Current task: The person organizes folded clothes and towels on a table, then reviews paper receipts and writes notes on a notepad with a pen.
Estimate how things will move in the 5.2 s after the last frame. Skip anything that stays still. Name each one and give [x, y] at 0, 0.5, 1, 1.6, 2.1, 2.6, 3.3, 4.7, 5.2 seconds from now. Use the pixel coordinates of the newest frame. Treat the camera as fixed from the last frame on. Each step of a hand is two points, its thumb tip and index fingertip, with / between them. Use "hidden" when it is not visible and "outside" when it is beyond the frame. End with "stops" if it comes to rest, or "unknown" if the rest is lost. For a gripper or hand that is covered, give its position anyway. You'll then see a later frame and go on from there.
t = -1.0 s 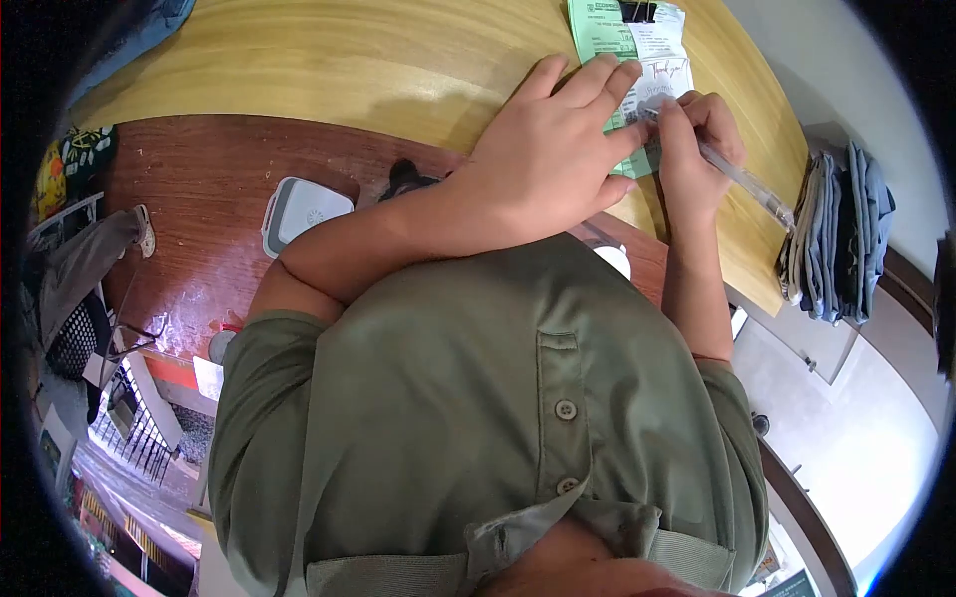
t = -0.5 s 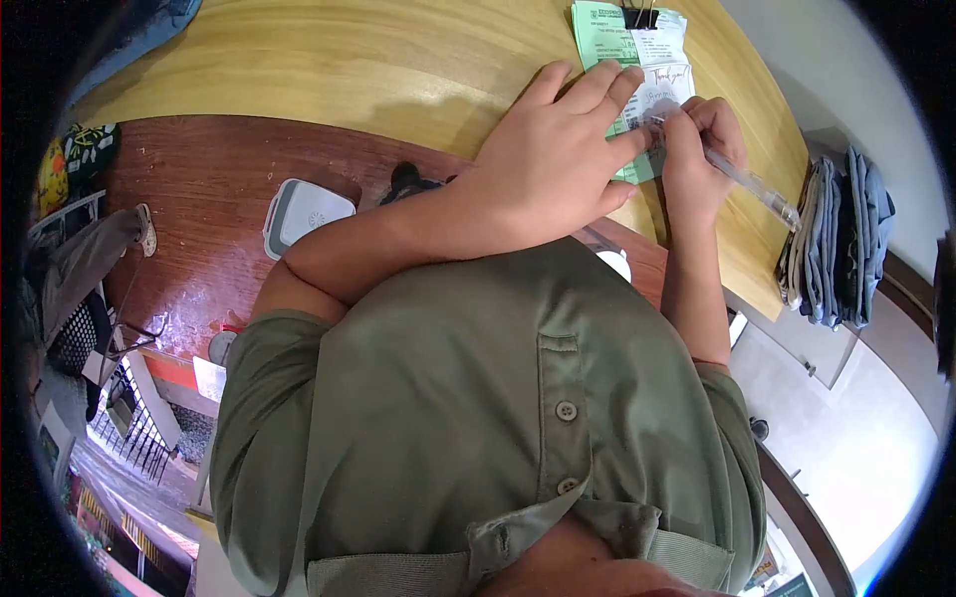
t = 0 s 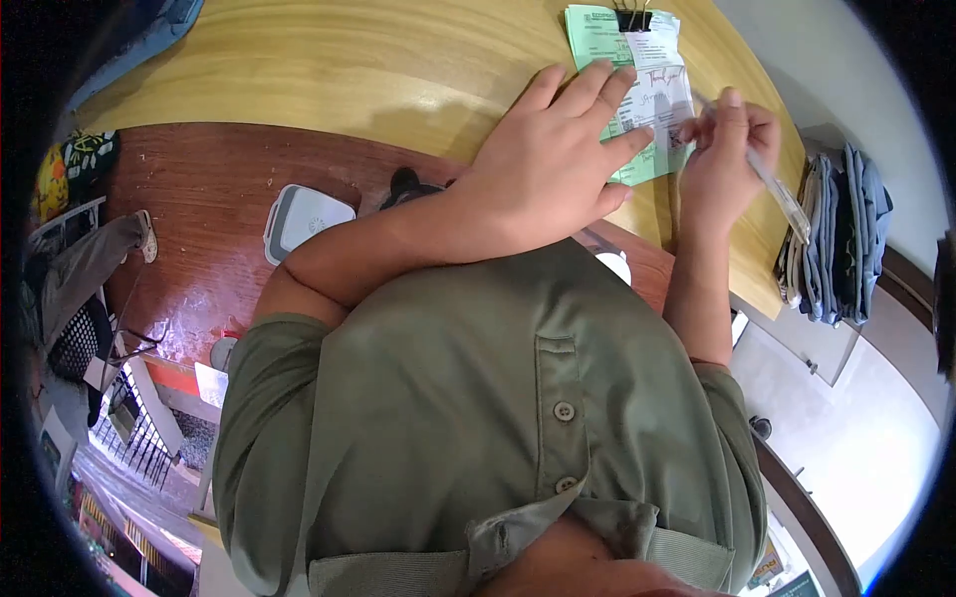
clear plastic pen: [757, 167] [717, 152] [717, 140] [719, 146] [719, 147] [795, 120] outside [713, 176] [713, 172]
right hand: [710, 97]/[717, 117] [663, 88]/[675, 114] [662, 85]/[674, 110] [663, 89]/[675, 110] [670, 86]/[680, 108] [745, 12]/[735, 25] outside [664, 108]/[674, 126] [670, 109]/[680, 129]

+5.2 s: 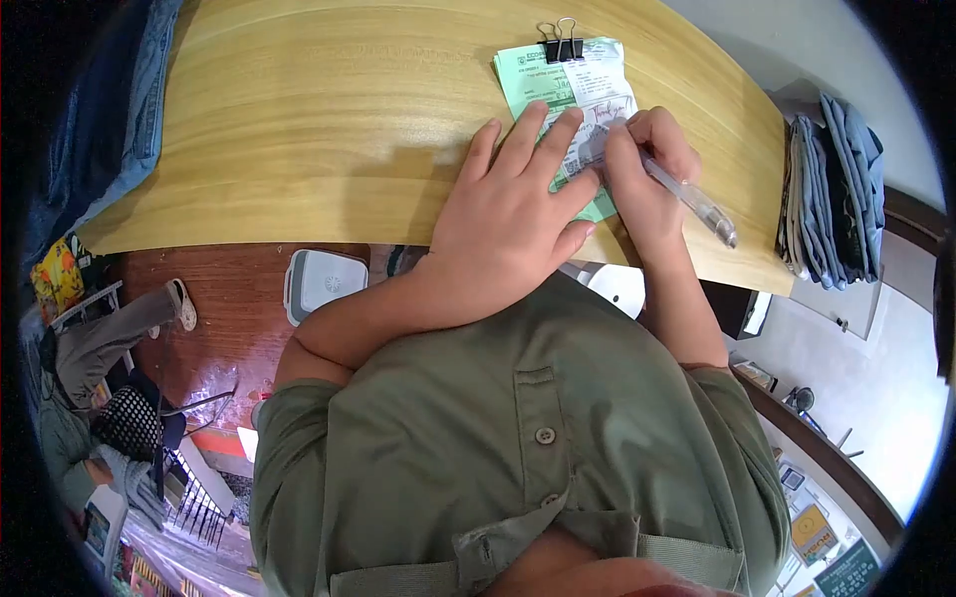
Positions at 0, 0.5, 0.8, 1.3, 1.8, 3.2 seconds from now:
clear plastic pen: [672, 184] [681, 179] [682, 178] [704, 192] [640, 210] hidden
binder-clipped green and white receipts: [575, 122] [575, 122] [575, 122] [584, 127] [572, 124] [599, 131]
left hand: [581, 224]/[594, 175] [581, 223]/[592, 175] [580, 224]/[593, 175] [587, 225]/[598, 176] [574, 217]/[591, 153] [660, 249]/[658, 241]
right hand: [616, 130]/[630, 147] [625, 124]/[637, 145] [623, 124]/[637, 146] [671, 100]/[680, 110] [659, 177]/[665, 158] [673, 251]/[663, 250]

